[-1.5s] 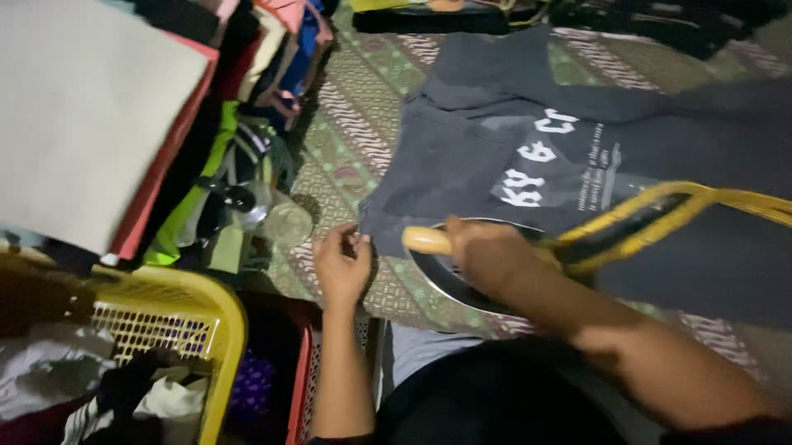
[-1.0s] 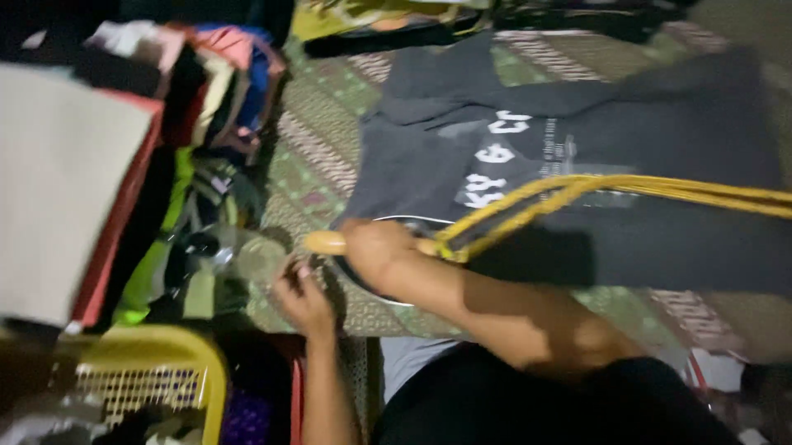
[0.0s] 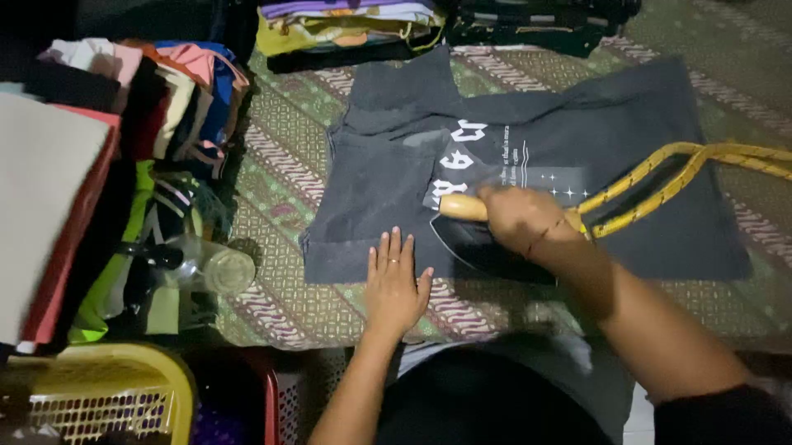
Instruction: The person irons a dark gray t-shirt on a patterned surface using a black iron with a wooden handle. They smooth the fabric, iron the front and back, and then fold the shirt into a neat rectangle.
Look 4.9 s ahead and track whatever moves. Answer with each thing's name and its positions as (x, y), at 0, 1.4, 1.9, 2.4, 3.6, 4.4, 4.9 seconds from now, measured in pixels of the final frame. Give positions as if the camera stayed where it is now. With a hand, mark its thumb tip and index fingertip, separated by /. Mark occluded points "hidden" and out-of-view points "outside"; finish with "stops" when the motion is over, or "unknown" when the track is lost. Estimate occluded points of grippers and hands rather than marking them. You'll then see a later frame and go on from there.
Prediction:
dark gray printed t-shirt: (520, 179) (494, 187) (482, 182) (494, 186) (510, 198) (508, 185) (502, 190)
black iron with wooden handle: (501, 235) (724, 238) (690, 236) hidden (726, 215) stops
left hand: (429, 271)/(410, 239) (479, 268)/(456, 227) (472, 270)/(449, 228) (476, 283)/(453, 236) (298, 220)/(328, 221) (291, 221)/(288, 224) (292, 201)/(278, 197)
right hand: (486, 200)/(491, 209) (743, 220)/(742, 212) (712, 219)/(706, 204) unknown

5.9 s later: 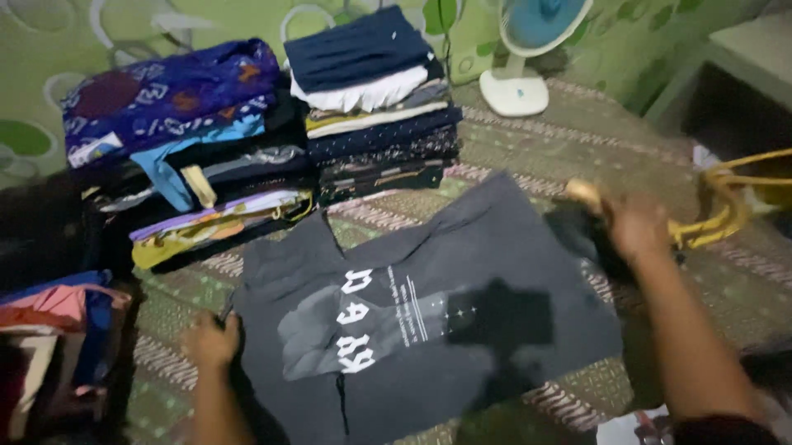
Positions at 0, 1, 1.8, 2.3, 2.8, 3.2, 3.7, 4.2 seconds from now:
dark gray printed t-shirt: (415, 315) (411, 305) (422, 304) (419, 317) (446, 339) (436, 332) (429, 373) (422, 367)
black iron with wooden handle: (600, 235) (618, 213) stops
left hand: (231, 319)/(207, 319) (236, 275)/(230, 281) (234, 243)/(222, 237) (216, 304)/(210, 299) (241, 313)/(237, 334) (235, 331)/(235, 339) (274, 422)/(274, 412) outside
right hand: (599, 213)/(599, 186) (517, 170)/(519, 163) (522, 172)/(524, 168) unknown

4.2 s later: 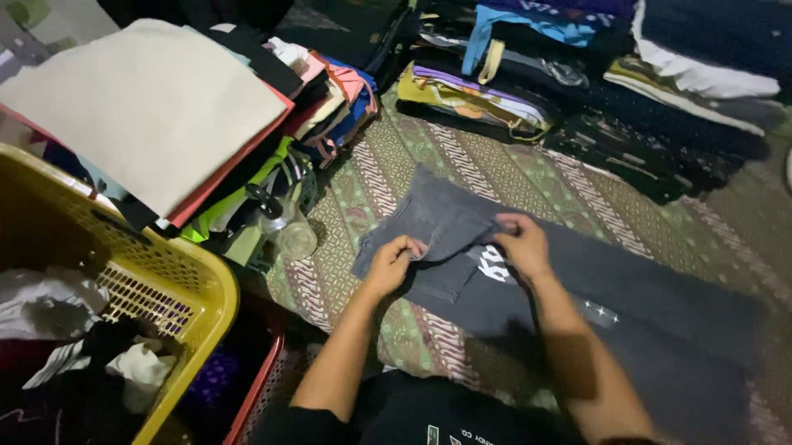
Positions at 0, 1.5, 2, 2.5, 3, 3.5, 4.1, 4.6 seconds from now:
dark gray printed t-shirt: (557, 309) (543, 289) (555, 307) (556, 306) (560, 309) (560, 291) (565, 314) (573, 321)
left hand: (408, 257)/(418, 259) (408, 145)/(400, 158) (435, 174)/(421, 172) (432, 166)/(418, 171) (390, 199)/(380, 203) (383, 265)/(363, 267) (372, 290)/(353, 280) (426, 194)/(414, 199)
right hand: (495, 242)/(500, 223) (766, 330)/outside (740, 297)/(744, 296) (739, 313)/(757, 312) (750, 396)/(762, 406) (722, 390)/(772, 403) (761, 416)/(774, 418) (687, 382)/(705, 391)

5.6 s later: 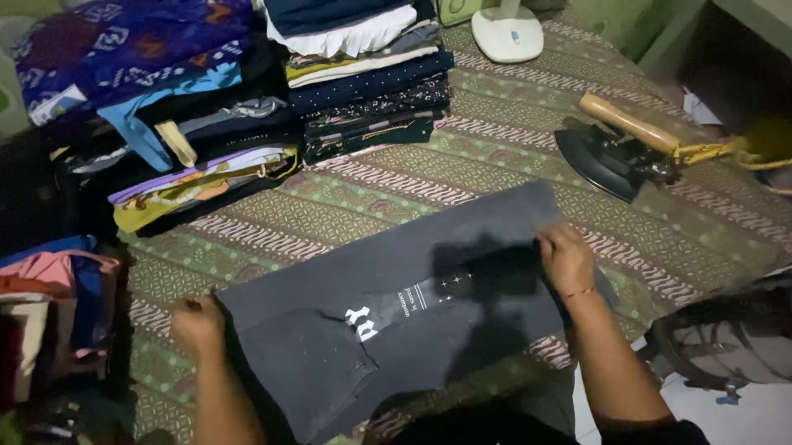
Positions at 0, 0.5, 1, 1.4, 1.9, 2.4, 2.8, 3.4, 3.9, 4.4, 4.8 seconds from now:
dark gray printed t-shirt: (408, 309) (410, 307) (416, 306) (427, 301) (429, 296) (423, 309) (418, 303) (421, 305) (407, 311) stops
left hand: (195, 301)/(196, 305) (227, 293)/(214, 310) (216, 291)/(210, 304) (228, 279)/(213, 293) (200, 301)/(204, 307) (197, 313)/(190, 305) (303, 302)/(273, 287) (355, 304)/(355, 295) (361, 313)/(363, 292) (355, 304)/(360, 298) (358, 312)/(360, 297)
right hand: (543, 242)/(543, 239) (537, 195)/(549, 171) (536, 184)/(549, 179) (544, 183)/(551, 172) (531, 209)/(546, 184) unknown

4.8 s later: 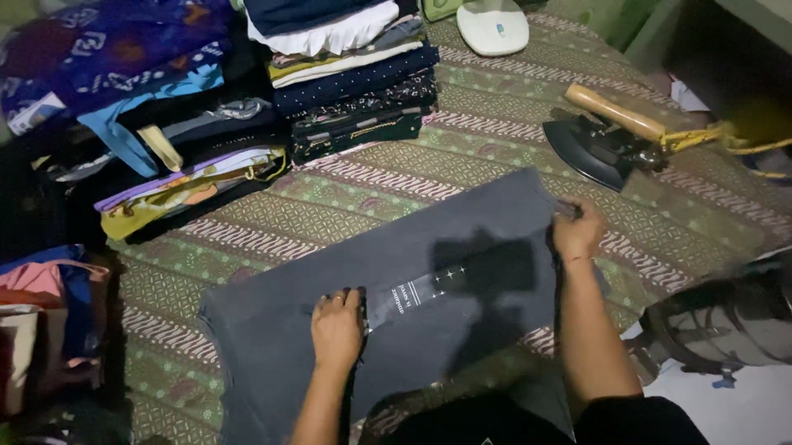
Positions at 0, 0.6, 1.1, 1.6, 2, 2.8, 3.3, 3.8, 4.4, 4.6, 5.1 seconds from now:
dark gray printed t-shirt: (402, 303) (412, 301) (403, 309) (438, 288) (410, 309) (399, 303) (401, 299) (401, 310) (398, 313) (393, 315) (400, 311)
black iron with wooden handle: (600, 142) (600, 142) (600, 142) (600, 142) (600, 142) (602, 173) (610, 157) (520, 190) (494, 228) (476, 215) (433, 230)
left hand: (355, 310)/(356, 295) (406, 299)/(388, 265) (394, 307)/(379, 270) (273, 286)/(248, 270) (291, 296)/(247, 277) (291, 300)/(252, 285) (292, 298)/(253, 284) (292, 300)/(255, 286) stops
right hand: (558, 216)/(563, 201) (488, 200)/(497, 179) (495, 207)/(510, 177) (491, 206)/(516, 176) (474, 229)/(485, 197) (605, 142)/(621, 147) (625, 137)/(637, 125) (530, 163)/(530, 160) (507, 210)/(501, 202) (482, 197)/(481, 190) (435, 209)/(432, 205)

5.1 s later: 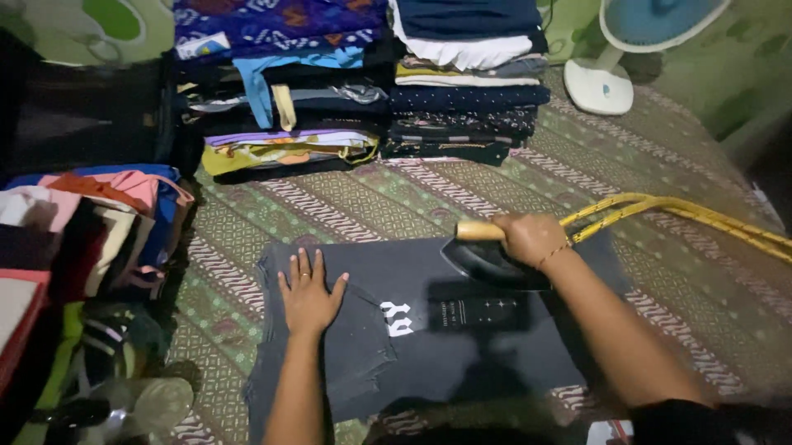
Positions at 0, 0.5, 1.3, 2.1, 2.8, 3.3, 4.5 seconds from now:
dark gray printed t-shirt: (439, 324) (450, 318) (461, 310) (438, 307) (438, 307) (438, 307) (446, 323)
black iron with wooden handle: (497, 257) (472, 253) (430, 269) (320, 269) (314, 275) (309, 260) (431, 285)
left hand: (345, 276)/(318, 255) (342, 275)/(317, 254) (285, 256)/(271, 258) (238, 268)/(234, 256) (236, 261)/(230, 251) (231, 257)/(236, 254) (335, 271)/(312, 257)
right hand: (506, 238)/(502, 233) (478, 233)/(476, 232) (436, 242)/(436, 236) (322, 240)/(324, 237) (321, 246)/(319, 242) (306, 230)/(310, 233) (429, 265)/(418, 266)

